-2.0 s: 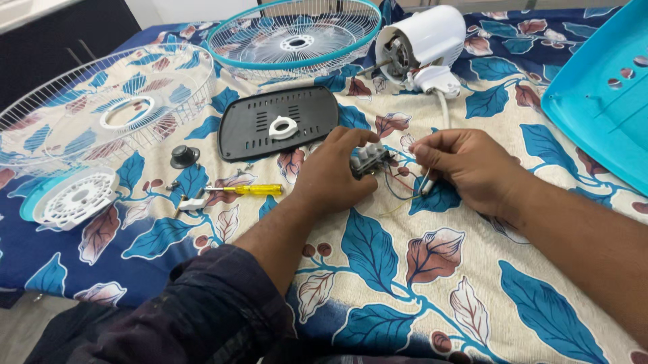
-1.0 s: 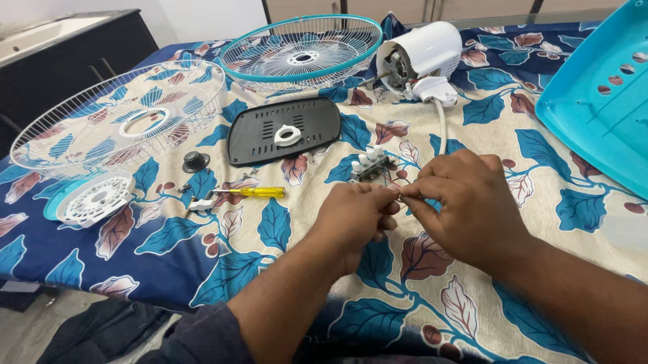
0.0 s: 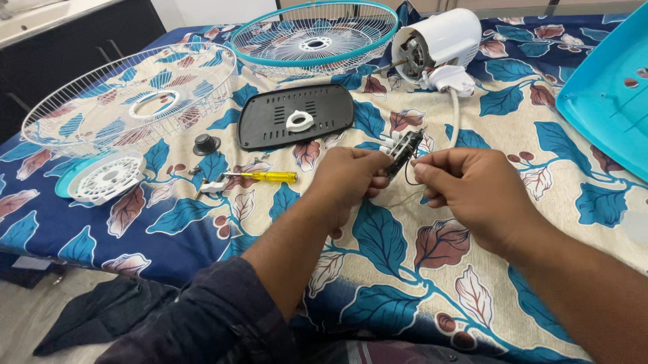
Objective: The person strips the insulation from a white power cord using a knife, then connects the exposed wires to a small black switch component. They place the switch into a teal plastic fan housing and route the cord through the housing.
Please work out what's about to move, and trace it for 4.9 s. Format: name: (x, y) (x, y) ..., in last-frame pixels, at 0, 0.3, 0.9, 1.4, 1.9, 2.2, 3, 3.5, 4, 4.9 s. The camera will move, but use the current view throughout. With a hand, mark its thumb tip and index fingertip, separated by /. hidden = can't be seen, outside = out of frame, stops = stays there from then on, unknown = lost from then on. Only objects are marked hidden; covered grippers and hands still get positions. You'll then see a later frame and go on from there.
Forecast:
black switch with white push buttons: (403, 151) (401, 150) (401, 156) (401, 157) (397, 122) (395, 123) (396, 123) (397, 124) (397, 123) (394, 129)
white power cord: (457, 123) (456, 119) (456, 117) (456, 115) (456, 97) (456, 104) stops
left hand: (387, 158)/(389, 165) (383, 151)/(381, 163) (387, 153)/(390, 165) (387, 154)/(391, 166) (385, 121)/(387, 128) (386, 128)/(383, 127) (388, 130)/(383, 127) (389, 132)/(385, 129) stops
right hand: (417, 170)/(413, 170) (421, 159)/(419, 157) (414, 158)/(418, 155) (413, 157)/(418, 156) (403, 125)/(405, 124) (407, 131)/(410, 128) (407, 133)/(411, 135) (408, 132)/(412, 134) (404, 132)/(407, 129) (403, 141)/(400, 123)

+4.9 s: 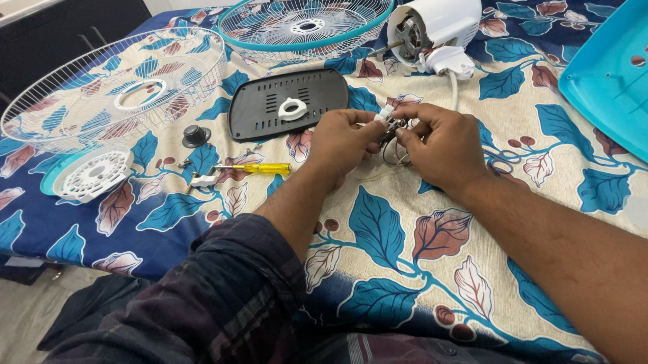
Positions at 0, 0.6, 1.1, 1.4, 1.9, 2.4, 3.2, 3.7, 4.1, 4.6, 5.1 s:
black switch with white push buttons: (391, 121) (393, 127) (391, 120) (390, 120) (390, 124) (392, 135) (396, 128) stops
white power cord: (455, 98) (455, 99) (455, 96) (421, 153) (455, 113) (457, 108) (456, 108) (457, 107) (457, 103) stops
left hand: (384, 125)/(383, 124) (381, 127)/(382, 130) (378, 122)/(378, 124) (378, 121)/(378, 121) (377, 125)/(376, 123) (389, 123)/(392, 118) (389, 118)/(382, 141) (398, 132)/(392, 134) (388, 114)/(379, 144) (399, 130)/(392, 132) (390, 115)/(375, 146)
right hand: (400, 134)/(396, 115) (398, 132)/(405, 131) (398, 130)/(409, 126) (410, 109)/(420, 106) (398, 156)/(395, 153) (407, 144)/(404, 146) (404, 142)/(403, 148) (406, 141)/(405, 147) stops

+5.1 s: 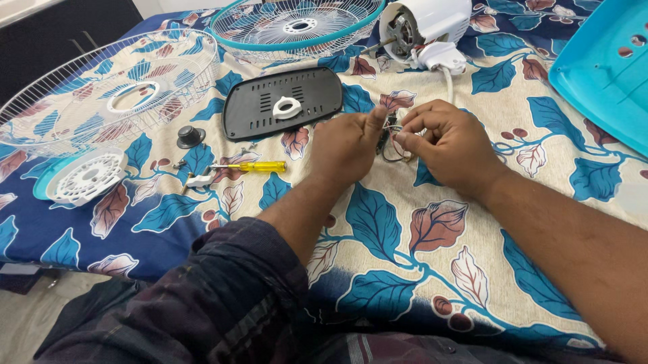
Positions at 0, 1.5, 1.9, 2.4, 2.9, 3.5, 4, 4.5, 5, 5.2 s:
left hand: (384, 111)/(371, 142) (386, 123)/(391, 119) (386, 119)/(394, 116) (391, 129)/(394, 123) (388, 117)/(392, 110) (392, 126)/(390, 126) (391, 127)/(390, 123) (387, 115)/(372, 102) (384, 140)/(369, 115) (383, 135)/(373, 116)

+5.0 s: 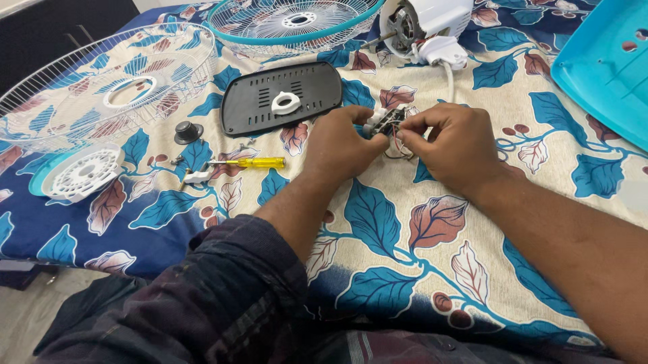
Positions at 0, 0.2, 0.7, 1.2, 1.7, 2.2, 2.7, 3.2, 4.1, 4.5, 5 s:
left hand: (385, 137)/(370, 112) (384, 132)/(374, 113) (393, 134)/(378, 115) (401, 133)/(379, 114) (404, 135)/(381, 117) (406, 137)/(381, 116) (404, 141)/(382, 115) stops
right hand: (403, 135)/(405, 126) (400, 138)/(404, 130) (404, 130)/(407, 126) (406, 129)/(409, 128) (410, 127)/(410, 128) (412, 128)/(413, 129) (411, 127)/(412, 128) (406, 130)/(398, 114) (403, 132)/(403, 127) (403, 130)/(396, 116) (407, 130)/(412, 126)

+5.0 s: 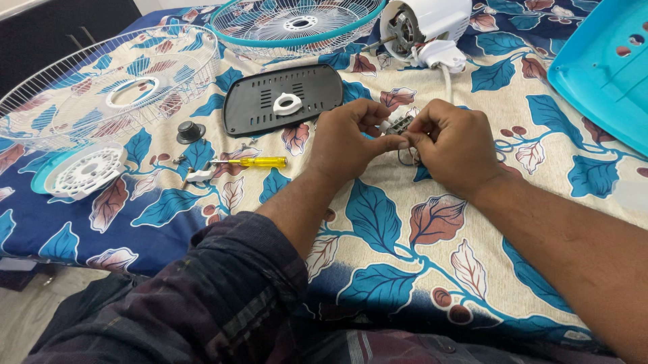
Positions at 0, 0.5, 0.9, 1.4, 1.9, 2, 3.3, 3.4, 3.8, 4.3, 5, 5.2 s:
black switch with white push buttons: (398, 122) (395, 126) (362, 130) (356, 141) (357, 137) (357, 136) (348, 128) stops
teal plastic fan base housing: (605, 72) (605, 72) (605, 72) (605, 72) (605, 72) (605, 72) (605, 72) (605, 72) outside (572, 68) (614, 55) (607, 59)
white power cord: (449, 95) (449, 92) (436, 115) (441, 105) (443, 101) (443, 100) (439, 108) stops
left hand: (406, 147)/(385, 116) (404, 151)/(383, 117) (370, 157)/(347, 118) (370, 172)/(350, 110) (371, 172)/(357, 115) (370, 169)/(357, 111) (355, 155)/(344, 110) (355, 155)/(343, 110) (354, 154)/(341, 110) (355, 154)/(342, 110) (359, 154)/(346, 111) (352, 153)/(343, 109)
right hand: (408, 132)/(413, 128) (405, 139)/(416, 119) (429, 104)/(433, 103) (424, 155)/(413, 144) (435, 140)/(426, 139) (436, 136)/(430, 127) (591, 97)/(631, 74) (628, 79)/outside outside (623, 89)/(645, 55) outside/(647, 70) outside/(645, 81)

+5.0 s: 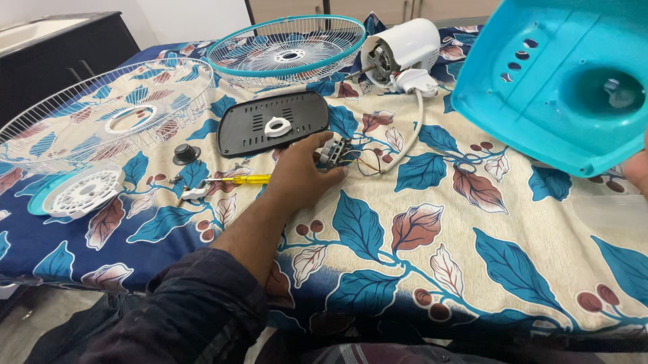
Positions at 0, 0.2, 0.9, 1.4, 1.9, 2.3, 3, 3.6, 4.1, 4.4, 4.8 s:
black switch with white push buttons: (332, 152) (334, 149) (333, 141) (335, 146) (336, 159) (325, 171) (325, 171) (325, 171) (325, 171) (335, 171) (336, 169)
teal plastic fan base housing: (567, 81) (564, 84) (470, 100) (428, 95) (440, 92) (363, 80) (239, 69) (282, 87) (301, 86) stops
left hand: (344, 174)/(332, 134) (338, 173)/(329, 133) (346, 165)/(332, 115) (360, 169)/(334, 123) (359, 168)/(327, 132) (293, 110)/(289, 98) (197, 91)/(192, 92) (248, 118)/(216, 107) (300, 137)/(275, 112) (354, 191)/(339, 138) (352, 202)/(342, 141)
right hand: (616, 99)/(605, 93) (614, 107)/(606, 102) (535, 94)/(532, 85) (462, 109)/(477, 79) (494, 115)/(502, 89) (429, 90)/(427, 64) (363, 175)/(369, 152) (362, 186)/(366, 175) (362, 186)/(362, 173) (367, 183)/(369, 171) (370, 167)/(377, 169)

